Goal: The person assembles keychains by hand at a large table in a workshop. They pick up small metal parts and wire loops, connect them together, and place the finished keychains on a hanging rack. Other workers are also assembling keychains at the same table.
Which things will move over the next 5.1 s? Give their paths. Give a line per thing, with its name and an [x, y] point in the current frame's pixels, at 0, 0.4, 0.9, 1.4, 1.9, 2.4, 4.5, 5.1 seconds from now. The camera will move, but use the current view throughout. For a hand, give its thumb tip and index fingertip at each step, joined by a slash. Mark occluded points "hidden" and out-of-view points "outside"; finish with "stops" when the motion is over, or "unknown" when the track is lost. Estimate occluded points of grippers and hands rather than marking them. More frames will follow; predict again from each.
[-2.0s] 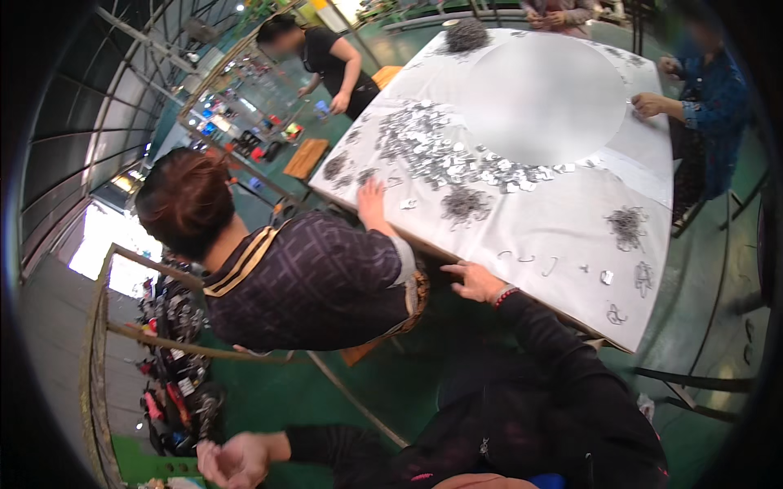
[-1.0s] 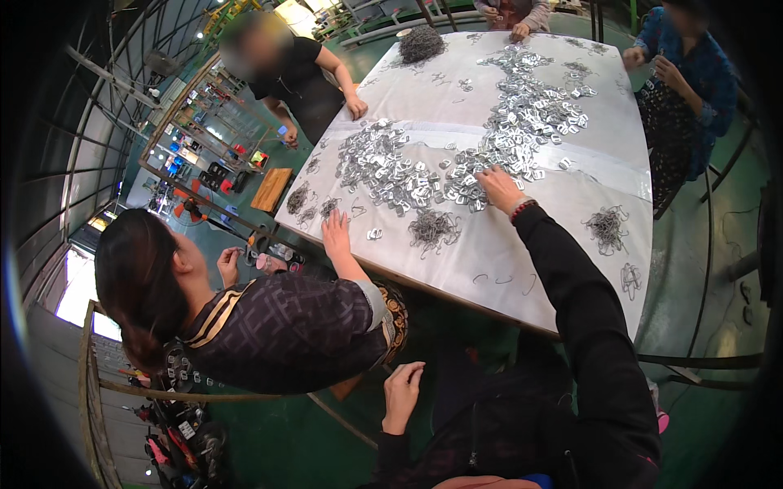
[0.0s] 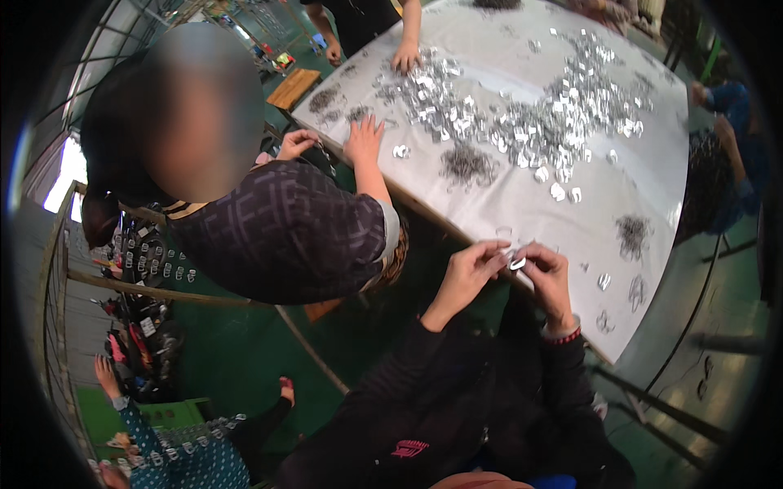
chain of metal buckles and wire hooks: [517, 260] [508, 285] [527, 280] [513, 290] [507, 303] [530, 276] [516, 265] [500, 281]
left hand: [502, 258]/[505, 247] [480, 221]/[477, 215] [481, 187]/[479, 183] [485, 192]/[487, 177] [487, 197]/[484, 195] [461, 180]/[459, 182] [466, 203]/[462, 200] [473, 200]/[471, 196]
right hand: [518, 265]/[515, 260] [512, 286]/[510, 277] [534, 283]/[533, 266] [520, 294]/[519, 284] [514, 306]/[515, 300] [540, 278]/[538, 270] [526, 271]/[528, 264] [511, 286]/[513, 277]

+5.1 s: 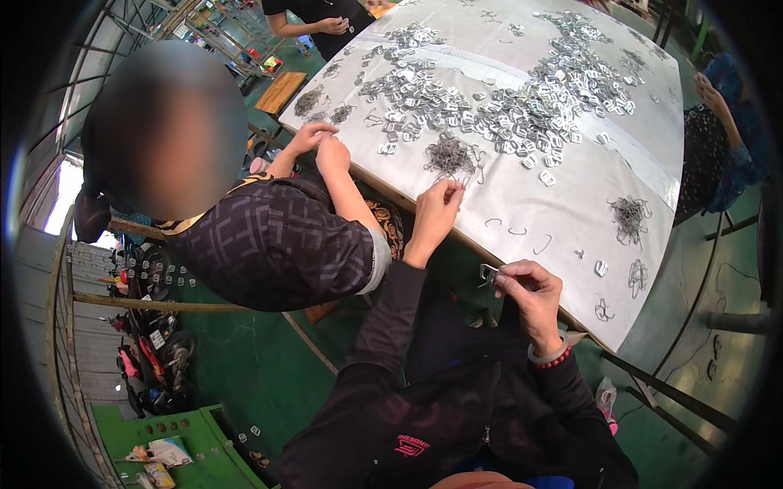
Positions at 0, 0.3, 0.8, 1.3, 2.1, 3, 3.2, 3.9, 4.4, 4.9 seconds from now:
chain of metal buckles and wire hooks: [488, 275] [493, 262] [496, 261] [483, 272] [492, 263] [486, 280] [483, 277] [484, 272] [476, 285] [484, 265]
left hand: [460, 192]/[458, 188] [489, 273]/[485, 266] [493, 267]/[488, 261] [474, 270]/[472, 266] [488, 274]/[483, 267] [467, 178]/[466, 175] [470, 191]/[471, 188] [476, 267]/[474, 262] [464, 276]/[462, 272] [480, 273]/[478, 267]
right hand: [500, 279]/[501, 270] [500, 272]/[500, 263] [502, 272]/[503, 265] [551, 161]/[549, 160] [502, 262]/[502, 253] [498, 278]/[499, 270] [494, 282]/[494, 274] [509, 242]/[505, 234] [524, 163]/[524, 157] [496, 264]/[494, 253]

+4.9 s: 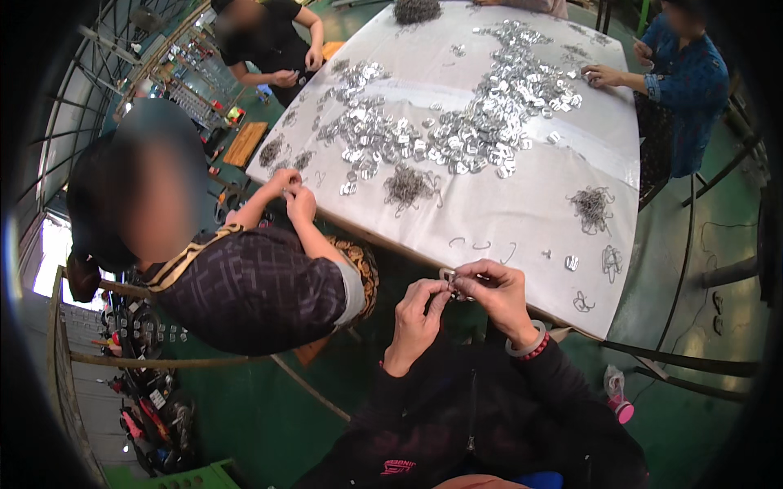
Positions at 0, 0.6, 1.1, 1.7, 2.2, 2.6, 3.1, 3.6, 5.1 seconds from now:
chain of metal buckles and wire hooks: [450, 284] [447, 303] [447, 307] [457, 270] [440, 305] [441, 311] [442, 314] [449, 291] [459, 299]
left hand: [448, 292]/[444, 287] [443, 205]/[432, 207] [434, 216]/[431, 212] [452, 289]/[445, 286] [420, 299]/[419, 295] [430, 311]/[429, 307] [434, 310]/[434, 306] [445, 300]/[441, 296] [446, 227]/[447, 222]
right hand: [461, 280]/[457, 271] [457, 306]/[455, 298] [459, 308]/[456, 302] [469, 275]/[469, 268] [540, 166]/[534, 160] [501, 157]/[508, 152] [501, 190]/[501, 183] [454, 287]/[447, 278] [468, 293]/[464, 287]

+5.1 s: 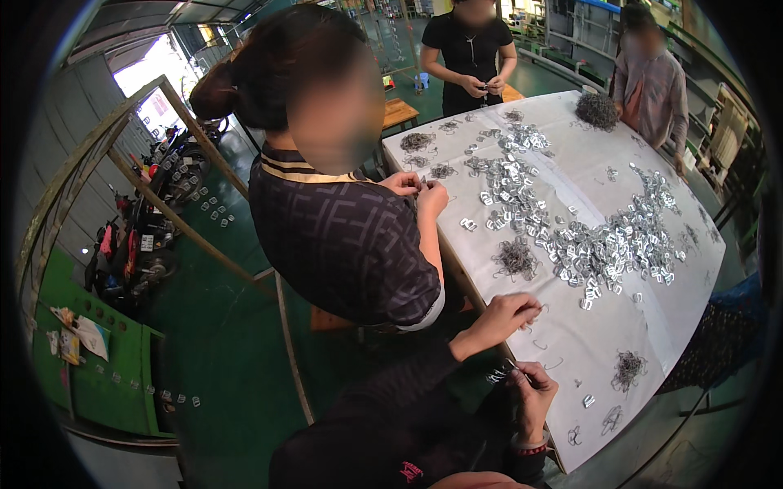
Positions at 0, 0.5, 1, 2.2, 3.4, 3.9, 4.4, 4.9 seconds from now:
chain of metal buckles and wire hooks: [503, 373] [514, 363] [502, 371] [506, 355] [499, 382] [502, 372] [512, 371] [509, 363]
left hand: [535, 313]/[536, 309] [509, 365]/[507, 359] [491, 361]/[490, 357] [500, 363]/[497, 358] [533, 266]/[532, 262] [520, 300]/[523, 298] [511, 368]/[512, 363] [498, 358]/[499, 353]
right hand: [513, 373]/[514, 367] [514, 369]/[516, 363] [592, 310]/[589, 307] [513, 358]/[516, 351] [507, 384]/[510, 380] [508, 378]/[510, 373] [515, 372]/[517, 365] [603, 307]/[601, 304]

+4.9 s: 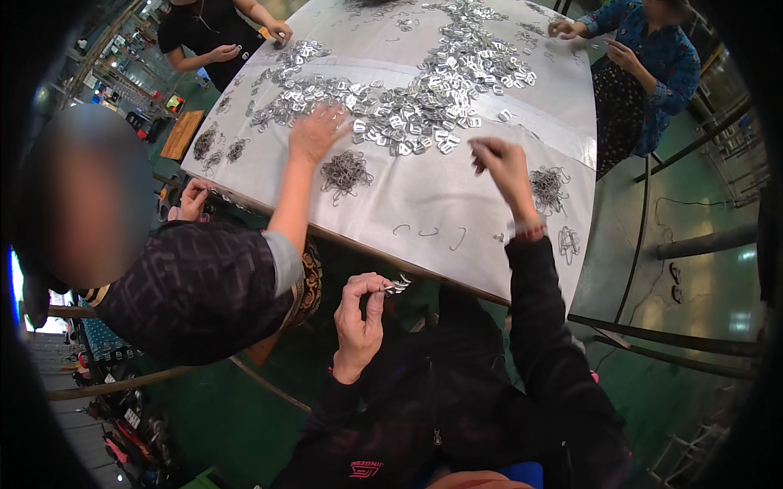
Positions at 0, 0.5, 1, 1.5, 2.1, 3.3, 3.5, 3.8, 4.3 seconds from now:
chain of metal buckles and wire hooks: [396, 286] [388, 304] [407, 271] [408, 290] [412, 288] [408, 275] [406, 276] [404, 275] hidden
left hand: [381, 291]/[377, 286] [376, 299]/[377, 291] [400, 287]/[398, 281] [402, 299]/[401, 292] [356, 284]/[358, 274] [386, 201]/[379, 198] [388, 216]/[384, 207] [390, 208]/[382, 203] [506, 215]/[536, 170]
right hand: [466, 153]/[462, 150] [436, 155]/[440, 143] [416, 270]/[411, 261] [420, 288]/[415, 282] [421, 279]/[415, 274] [415, 268]/[410, 267] [416, 270]/[411, 270] [412, 270]/[405, 269] [406, 278]/[396, 269]

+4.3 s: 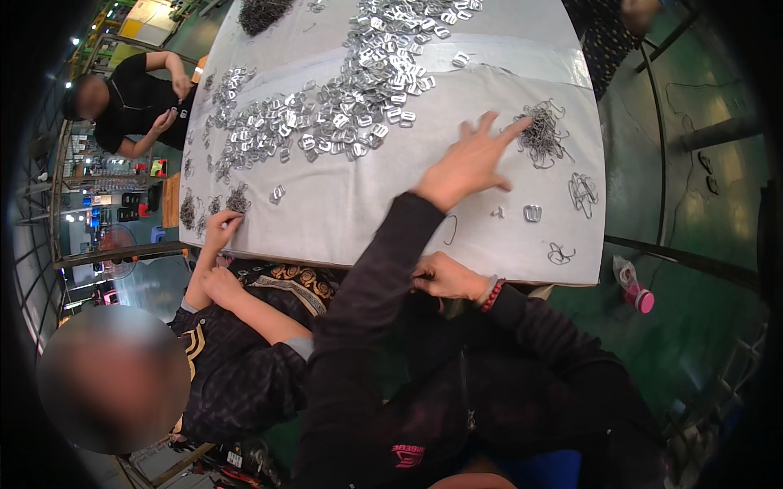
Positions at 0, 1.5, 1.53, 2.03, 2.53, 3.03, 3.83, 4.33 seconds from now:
left hand: [502, 183]/[521, 120] [367, 229]/[332, 197] [371, 211]/[330, 175] [338, 74]/[330, 73] [367, 209]/[351, 210] [369, 206]/[350, 208] [382, 216]/[356, 199] [382, 215]/[356, 200]
right hand: [414, 285]/[402, 279] [424, 272]/[421, 269] [424, 272]/[421, 269] [420, 269]/[417, 266] [418, 278]/[416, 273] [421, 275]/[416, 269] [417, 267]/[412, 263] [419, 267]/[415, 263]

